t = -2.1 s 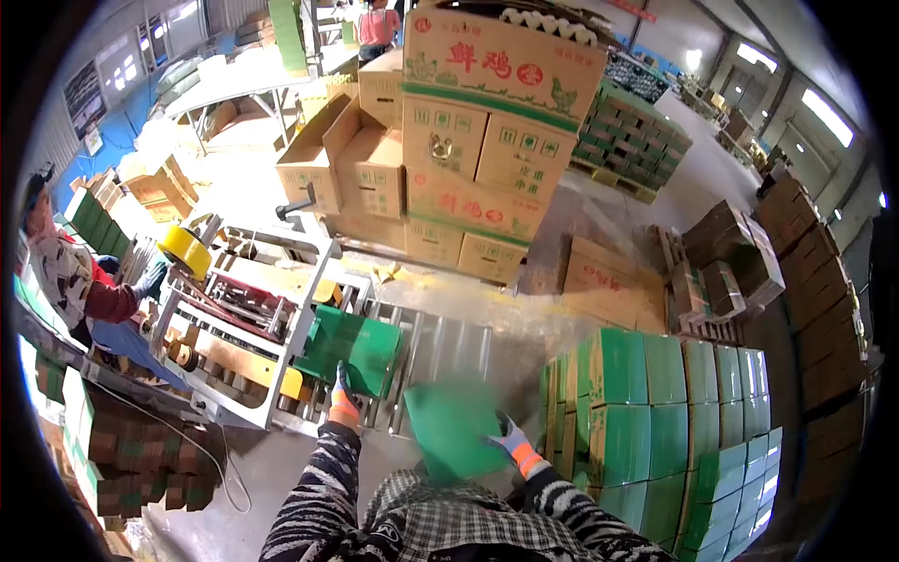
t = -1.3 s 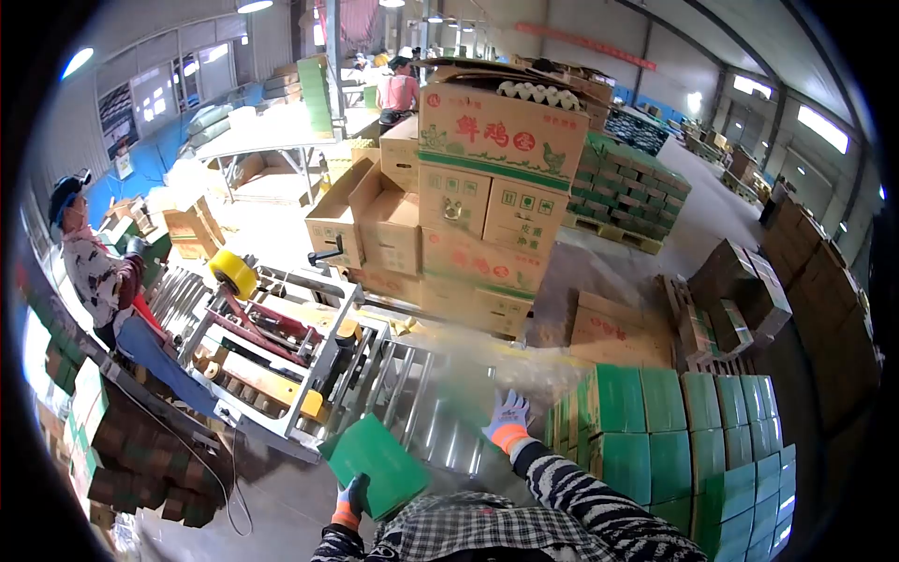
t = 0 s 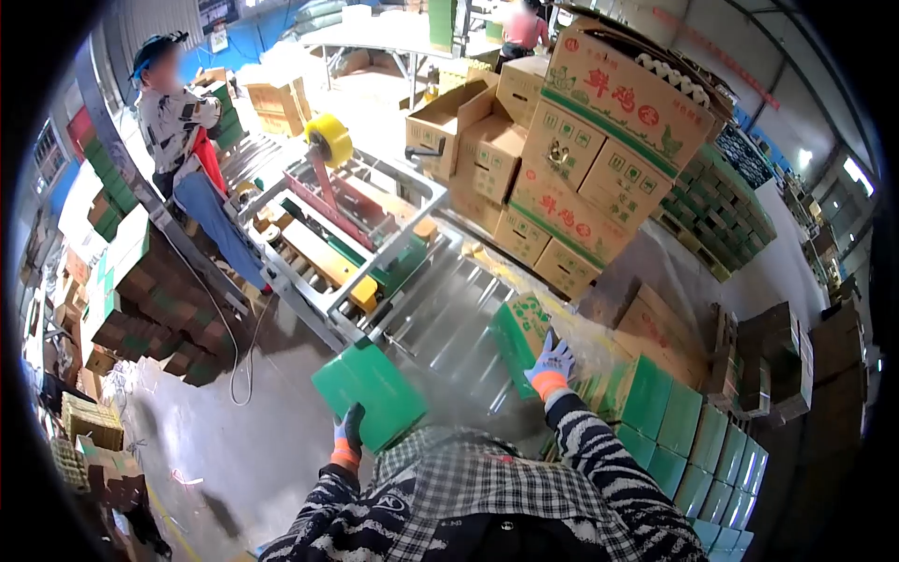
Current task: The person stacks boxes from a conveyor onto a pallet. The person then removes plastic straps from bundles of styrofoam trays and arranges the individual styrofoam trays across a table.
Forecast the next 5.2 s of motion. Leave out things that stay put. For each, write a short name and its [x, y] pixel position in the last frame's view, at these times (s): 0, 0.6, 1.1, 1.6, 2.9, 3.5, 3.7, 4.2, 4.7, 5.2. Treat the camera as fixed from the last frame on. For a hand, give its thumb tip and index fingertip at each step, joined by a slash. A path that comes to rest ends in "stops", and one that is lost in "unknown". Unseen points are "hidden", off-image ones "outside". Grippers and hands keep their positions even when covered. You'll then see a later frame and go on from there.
green carton: [523, 341] [523, 341] [528, 341] [519, 241] outside outside outside outside stops
green carton: [368, 396] [374, 386] [377, 381] [382, 362] [633, 484] [655, 530] [666, 533] stops
green carton: [393, 263] [393, 263] [393, 263] [393, 263] [675, 559] outside outside stops
green carton: hidden hidden hidden hidden hidden hidden [542, 357] [542, 357] [508, 379] [540, 423]
green carton: hidden hidden hidden hidden hidden hidden hidden [436, 286] [436, 286] [472, 313]
left hand: [353, 410]/[346, 404] [362, 400]/[352, 396] [363, 394]/[352, 388] [373, 375]/[363, 370] [648, 466]/[648, 469] [654, 537]/[683, 522] outside/[646, 558] [621, 423]/[629, 389] [501, 419]/[521, 390] [479, 330]/[481, 330]
right hand: [528, 373]/[553, 333] [525, 370]/[553, 332] [538, 356]/[567, 321] [535, 244]/[553, 216] outside outside outside outside [530, 413]/[554, 384] [558, 451]/[573, 438]

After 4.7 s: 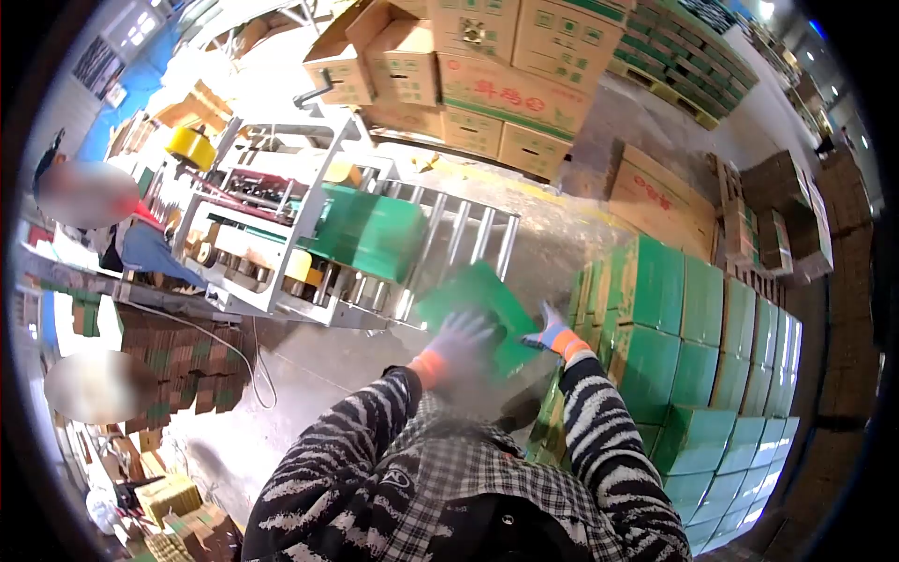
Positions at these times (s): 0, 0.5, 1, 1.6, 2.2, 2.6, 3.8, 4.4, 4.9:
green carton: [475, 316] [528, 360] [587, 342] [405, 137] [555, 318] [602, 523] [595, 551] stops
green carton: [368, 232] [421, 245] [413, 354] [342, 327] [378, 349] [542, 401] [652, 438] [662, 434] [662, 434]
green carton: hidden [344, 226] [344, 226] [344, 226] [465, 336] [576, 471] [625, 501] stops
green carton: hidden hidden hidden hidden hidden hidden [397, 257] [397, 257] [380, 232]
left hand: [481, 366]/[494, 326] [429, 266]/[435, 262] [400, 378]/[392, 365] [342, 352]/[329, 347] [340, 359]/[347, 356] [506, 361]/[512, 357] [621, 450]/[628, 453] [571, 373]/[573, 362] [358, 244]/[375, 244]
right hand: [523, 339]/[542, 297] [560, 384]/[577, 360] [621, 368]/[636, 341] [434, 132]/[448, 110] [588, 352]/[588, 341] [578, 552]/[582, 539] outside/[568, 561] outside [548, 301]/[567, 276]

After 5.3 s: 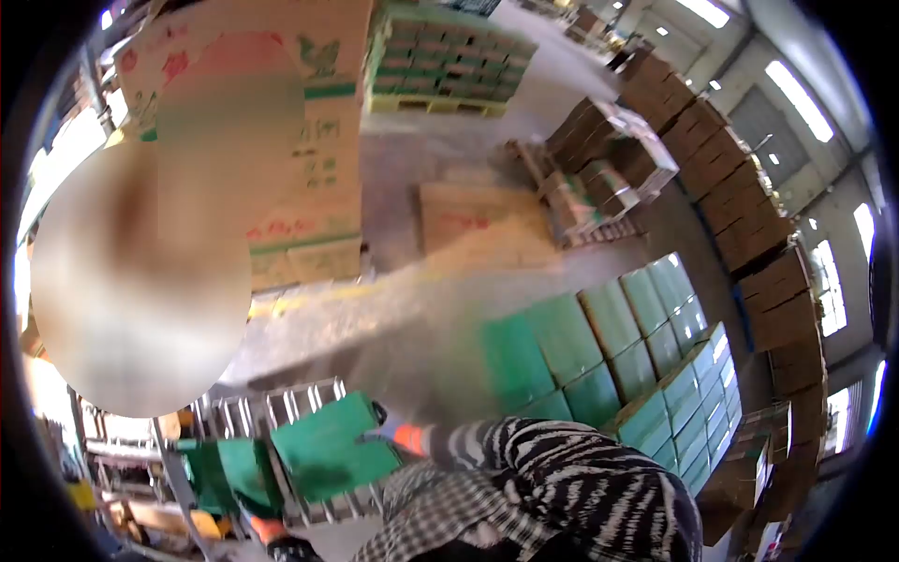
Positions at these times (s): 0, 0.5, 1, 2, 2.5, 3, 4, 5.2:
green carton: [334, 447] [455, 246] [526, 243] [626, 281] [689, 292] [702, 301] hidden [700, 305]
green carton: [236, 478] [328, 337] [458, 179] [607, 210] [677, 242] [685, 266] hidden [685, 268]
green carton: hidden hidden hidden hidden hidden hidden [310, 454] [571, 408]
left hand: [242, 498]/[249, 480] [278, 339]/[288, 336] [434, 198]/[442, 210] [583, 203]/[581, 206] [666, 229]/[662, 235] [672, 251]/[669, 259] [552, 381]/[556, 404] [547, 374]/[538, 385]
right hand: [362, 437]/[366, 400] [489, 267]/[479, 268] [540, 264]/[532, 265] [603, 282]/[607, 289] [688, 292]/[682, 297] [690, 292]/[686, 299] [520, 331]/[518, 357] [313, 415]/[315, 425]

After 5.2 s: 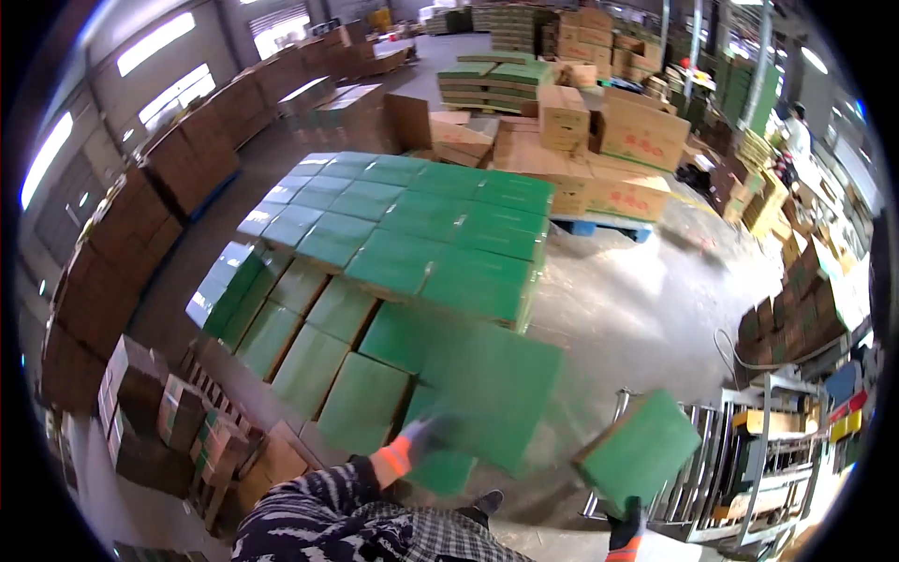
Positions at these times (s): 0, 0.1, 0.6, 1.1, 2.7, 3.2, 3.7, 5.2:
green carton: [492, 393] [416, 375] [211, 359] [201, 314] [230, 321] stops
green carton: [639, 452] [584, 424] [293, 331] [263, 279] stops
green carton: hidden hidden hidden hidden [630, 477] [468, 416] [271, 394] hidden
green carton: hidden hidden hidden hidden [709, 464] [624, 427] [337, 341] hidden
left hand: [444, 418]/[453, 412] [382, 410]/[394, 405] [226, 400]/[232, 398] [218, 345]/[228, 347] [607, 485]/[601, 455] [436, 444]/[424, 428] [262, 426]/[263, 416] [584, 455]/[589, 427]
right hand: [638, 501]/[635, 491] [593, 480]/[607, 458] [307, 335]/[321, 323] [270, 275]/[270, 262] [705, 491]/[698, 480] [641, 464]/[636, 453] [342, 332]/[352, 320] [653, 474]/[685, 455]

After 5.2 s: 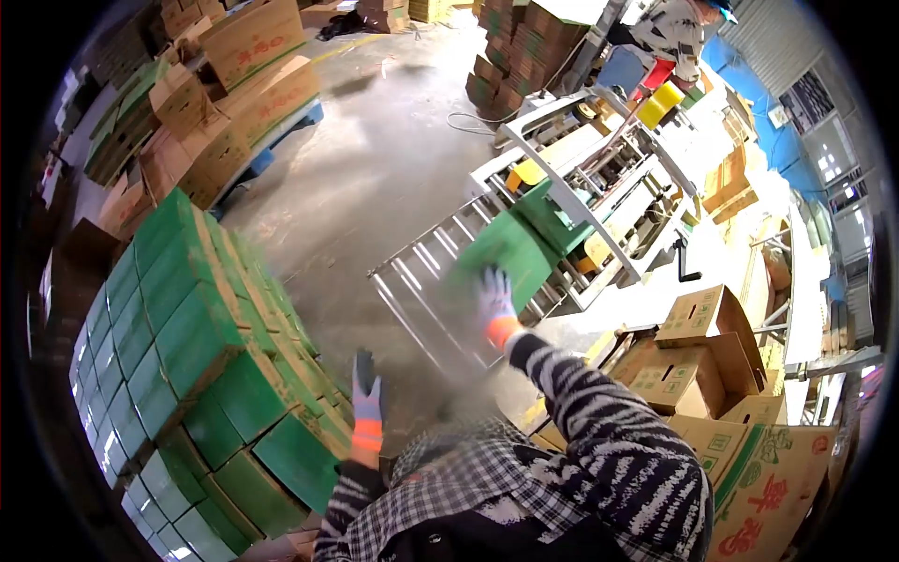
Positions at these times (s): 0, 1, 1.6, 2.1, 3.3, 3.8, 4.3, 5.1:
green carton: [499, 264] [329, 423] [261, 528] [247, 513] stops
green carton: [559, 214] [394, 322] [202, 476] [192, 471] [197, 461] stops
green carton: hidden hidden hidden [347, 453] [501, 307] [437, 363] [337, 477] [280, 510]
green carton: hidden hidden hidden hidden [571, 208] [544, 229] [424, 320] [240, 427]
left hand: [380, 378]/[357, 353] [321, 470]/[302, 457] [280, 561]/[278, 550] [265, 550]/[263, 530] [411, 363]/[394, 351] [422, 413]/[415, 401] [360, 497]/[350, 487] [320, 515]/[315, 493]
right hand: [467, 316]/[478, 273] [436, 319]/[426, 299] [182, 472]/[181, 454] [215, 478]/[199, 469] [496, 349]/[489, 314] [546, 244]/[536, 246] [473, 336]/[465, 329] [237, 401]/[213, 383]

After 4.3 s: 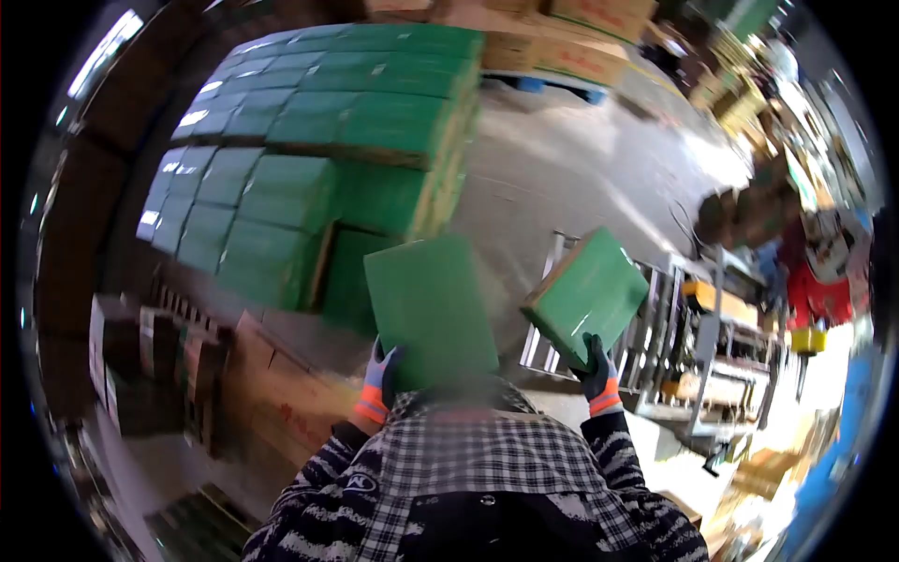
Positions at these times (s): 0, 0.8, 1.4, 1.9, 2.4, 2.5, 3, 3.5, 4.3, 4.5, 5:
green carton: [428, 312] [322, 284] [344, 287] [347, 289] [347, 289] [347, 289] hidden hidden hidden hidden hidden
green carton: [587, 295] [363, 208] [366, 208] [371, 207] [371, 207] [371, 207] hidden hidden hidden hidden hidden
green carton: hidden hidden [677, 329] [677, 329] [668, 331] [666, 326] [644, 336] [652, 352] stops
left hand: [399, 346]/[397, 332] [342, 323]/[359, 306] [312, 314]/[335, 300] [360, 345]/[367, 349] [465, 355]/[461, 350] [466, 353]/[462, 348] [490, 346]/[494, 334] [641, 410]/[657, 396] [708, 481]/[717, 483] [710, 476]/[713, 481] [709, 471]/[707, 460]
right hand: [599, 339]/[593, 331] [391, 191]/[389, 162] [409, 223]/[392, 225] [544, 304]/[568, 288] [624, 346]/[660, 326] [621, 348]/[657, 327] [589, 380]/[614, 355] [619, 466]/[626, 461] [687, 502]/[689, 500] [673, 517]/[675, 515] [674, 528]/[673, 527]

